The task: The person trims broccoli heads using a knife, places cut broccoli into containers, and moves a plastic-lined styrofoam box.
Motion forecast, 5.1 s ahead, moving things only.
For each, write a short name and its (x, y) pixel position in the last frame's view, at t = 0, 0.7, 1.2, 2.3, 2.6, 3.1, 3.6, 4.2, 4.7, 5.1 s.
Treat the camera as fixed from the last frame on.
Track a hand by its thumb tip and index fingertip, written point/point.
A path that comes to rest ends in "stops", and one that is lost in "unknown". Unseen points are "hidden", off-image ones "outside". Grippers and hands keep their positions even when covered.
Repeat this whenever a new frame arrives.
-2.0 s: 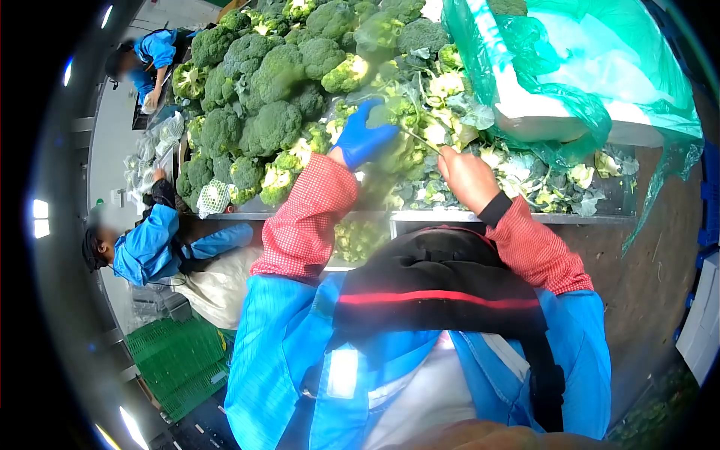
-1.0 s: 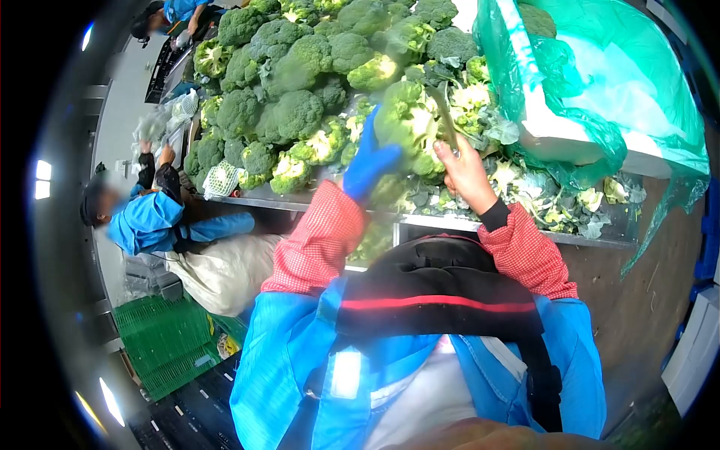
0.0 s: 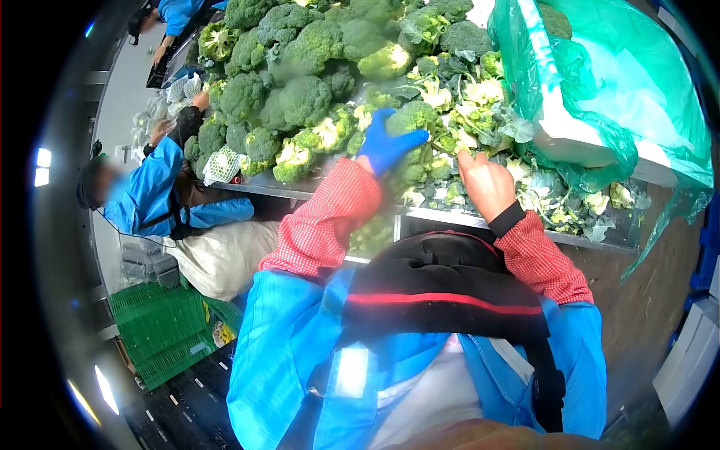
knife: (448, 152) (413, 126) (480, 109) (472, 134) (467, 106) (447, 153) (509, 167) (570, 186) (528, 196) (492, 130)
broccoli head: (413, 137) (408, 141) (431, 130) (381, 110) (414, 128) (327, 29) outside stops
broccoli head: (554, 22) (554, 22) (554, 22) (554, 22) (554, 22) (554, 22) (570, 27) (584, 30) outside (436, 113)
left hand: (420, 136)/(390, 112) (371, 92)/(415, 108) (446, 170)/(398, 96) (366, 122)/(371, 82) (403, 145)/(410, 99) (289, 14)/(320, 15) (579, 25)/(571, 3) (603, 24)/(586, 9) outside (424, 130)/(405, 91)
right hand: (469, 167)/(472, 168) (429, 180)/(433, 128) (467, 109)/(462, 125) (481, 156)/(483, 155) (458, 134)/(473, 103) (449, 167)/(456, 152) (521, 202)/(526, 195) (573, 200)/(577, 197) (525, 203)/(533, 188) (500, 173)/(501, 158)

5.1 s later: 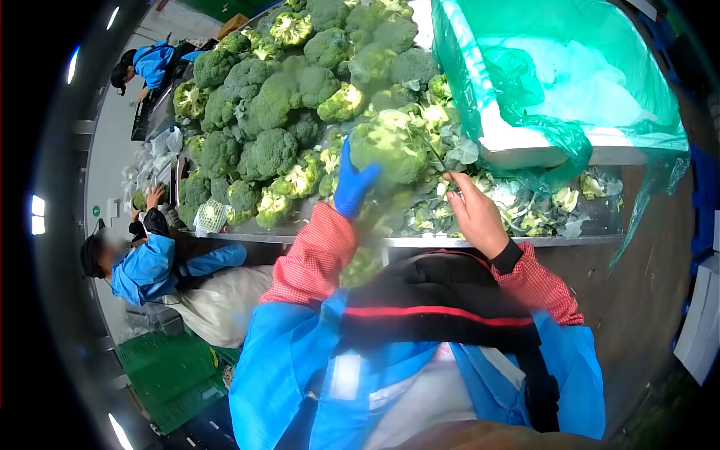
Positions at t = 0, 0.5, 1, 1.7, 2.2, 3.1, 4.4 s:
knife: (438, 156) (444, 161) (444, 157) (444, 151) (421, 140) (433, 184) (425, 176)
broccoli head: (389, 147) (410, 149) (417, 150) (376, 164) (384, 176) (394, 168) (385, 164)
left hand: (377, 167)/(358, 133) (423, 179)/(382, 125) (431, 182)/(395, 130) (364, 189)/(337, 143) (362, 197)/(358, 164) (386, 177)/(366, 150) (380, 169)/(359, 146)
right hand: (451, 195)/(451, 180) (457, 185)/(457, 179) (461, 176)/(460, 171) (446, 178)/(450, 169) (409, 173)/(418, 151) (431, 198)/(442, 195) (428, 198)/(430, 203)

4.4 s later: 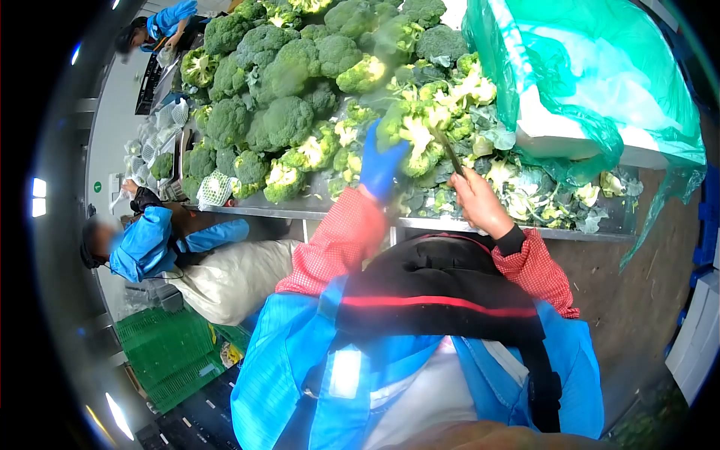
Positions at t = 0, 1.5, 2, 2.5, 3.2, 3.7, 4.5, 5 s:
knife: (452, 155) hidden (447, 162) (583, 182) (651, 57) (591, 97) (610, 129) (619, 147)
broccoli head: (409, 139) (412, 134) (358, 62) hidden hidden hidden hidden hidden
styrofoam box with green plastic liner: (584, 79) (584, 79) (584, 79) (584, 79) (585, 31) (574, 25) stops
pile of broccoli leaves and stem scraps: (509, 182) (509, 182) (509, 182) (509, 182) (509, 182) (545, 178) (524, 147) (571, 138)
left hand: (407, 144)/(383, 118) (415, 145)/(395, 100) (332, 61)/(342, 58) (471, 48)/(469, 48) outside (515, 144)/(487, 99) (480, 181)/(476, 145) (555, 174)/(560, 150)
right hand: (454, 179)/(454, 184) (408, 140)/(421, 111) (444, 178)/(450, 156) (562, 174)/(583, 161) (630, 47)/(636, 63) (577, 114)/(577, 115) (518, 195)/(523, 169) (615, 163)/(620, 145)

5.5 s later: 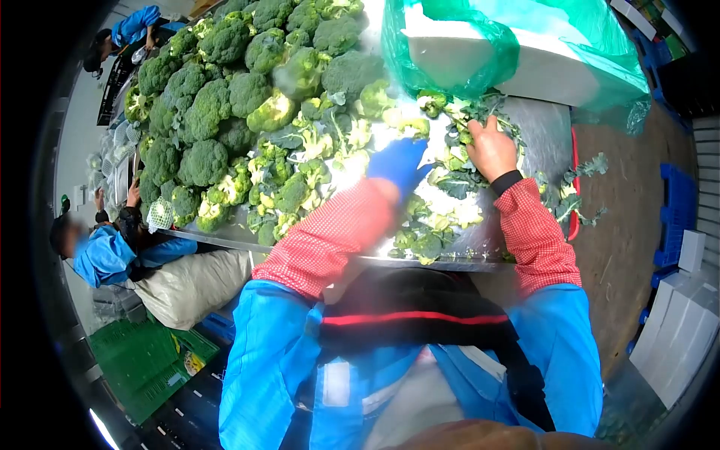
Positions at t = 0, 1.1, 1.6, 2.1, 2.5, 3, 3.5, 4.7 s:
knife: hidden (320, 187) (297, 159) (297, 163) (275, 163) (267, 158) (260, 153) (248, 185)
pile of broccoli leaves and stem scraps: (484, 157) (450, 184) stops
bunch of broccoli florets: hidden hidden (273, 205) (296, 189) (277, 206) (234, 292) hidden hidden
bunch of broccoli florets: hidden hidden hidden hidden hidden (225, 230) (252, 195) hidden
left hand: (426, 168)/(422, 146) (264, 248)/(260, 228) (274, 249)/(240, 232) (300, 221)/(265, 189) (271, 249)/(239, 217) (234, 293)/(219, 291) (279, 227)/(251, 195) (251, 260)/(226, 239)
right hand: (475, 145)/(475, 129) (329, 235)/(316, 222) (293, 187)/(311, 157) (298, 178)/(307, 154) (293, 186)/(290, 167) (231, 287)/(218, 271) (264, 175)/(266, 141) (254, 202)/(250, 172)

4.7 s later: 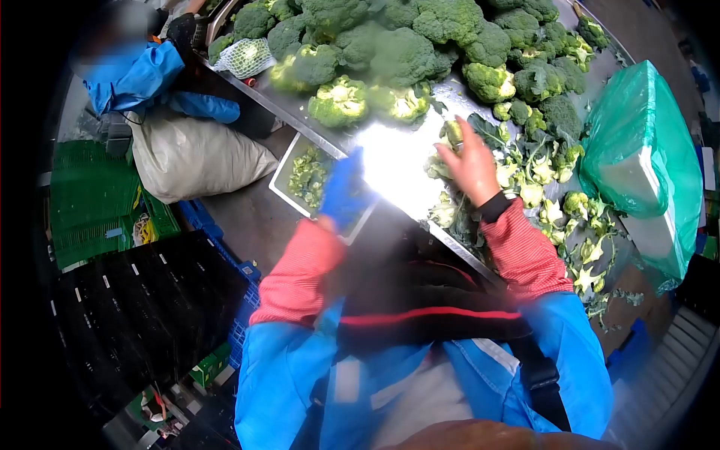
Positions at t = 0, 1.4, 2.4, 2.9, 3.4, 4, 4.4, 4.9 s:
knife: (449, 127) (537, 234) (549, 223) (556, 244) (561, 257) (567, 236) (572, 219) (588, 190)
broccoli floret: hidden hidden hidden (558, 279) (547, 266) (494, 254) hidden hidden
left hand: (379, 197)/(361, 151) (488, 245)/(512, 225) (508, 272)/(525, 210) (339, 203)/(329, 171) (486, 271)/(508, 260) (391, 238)/(402, 220) (412, 171)/(412, 152) (543, 141)/(527, 103)
right hand: (442, 148)/(461, 118) (522, 250)/(546, 231) (537, 251)/(551, 231) (434, 241)/(447, 211) (539, 269)/(552, 263) (478, 257)/(487, 228) (556, 229)/(577, 218) (578, 212)/(586, 194)

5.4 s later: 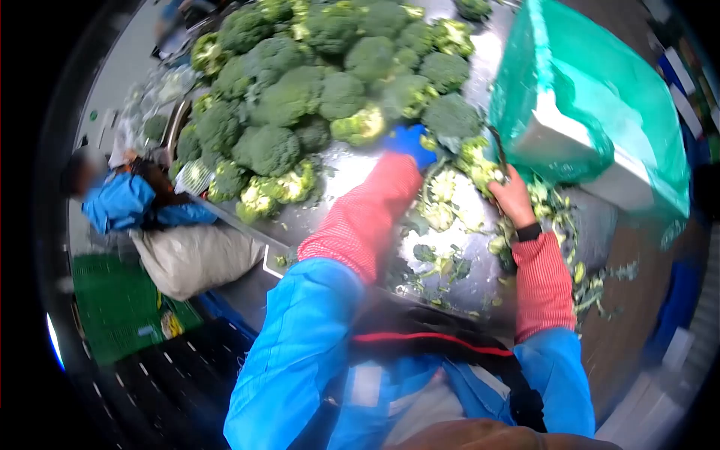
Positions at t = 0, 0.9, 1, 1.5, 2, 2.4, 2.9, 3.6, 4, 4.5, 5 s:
knife: (499, 155) (269, 254) (296, 255) (427, 219) (538, 187) (488, 198) (417, 178) (460, 287) (542, 301) (591, 311) (596, 256)
pile of broccoli leaves and stem scraps: (546, 219) (546, 219) (546, 219) (531, 263) (554, 266) (554, 266) (554, 266) (561, 287) (603, 285) (614, 286) hidden
broccoli floret: (484, 171) (270, 279) hidden hidden hidden hidden hidden hidden hidden hidden hidden
broccoli floret: (470, 156) (470, 156) (470, 156) (470, 156) (475, 169) (279, 241) (262, 295) hidden hidden hidden hidden
left hand: (434, 158)/(424, 132) (246, 273)/(232, 269) (253, 265)/(236, 256) (443, 273)/(438, 237) (477, 165)/(480, 154) (288, 245)/(271, 231) (366, 282)/(356, 244) (510, 242)/(506, 196) (581, 268)/(591, 237) (560, 217)/(562, 197) (559, 268)/(551, 232)
right hand: (490, 182)/(499, 166) (286, 280)/(289, 250) (312, 248)/(312, 215) (486, 259)/(491, 237) (531, 215)/(541, 192) (491, 222)/(500, 202) (430, 194)/(436, 179) (468, 304)/(476, 288) (551, 316)/(553, 301) (589, 310)/(592, 304) (576, 274)/(574, 256)

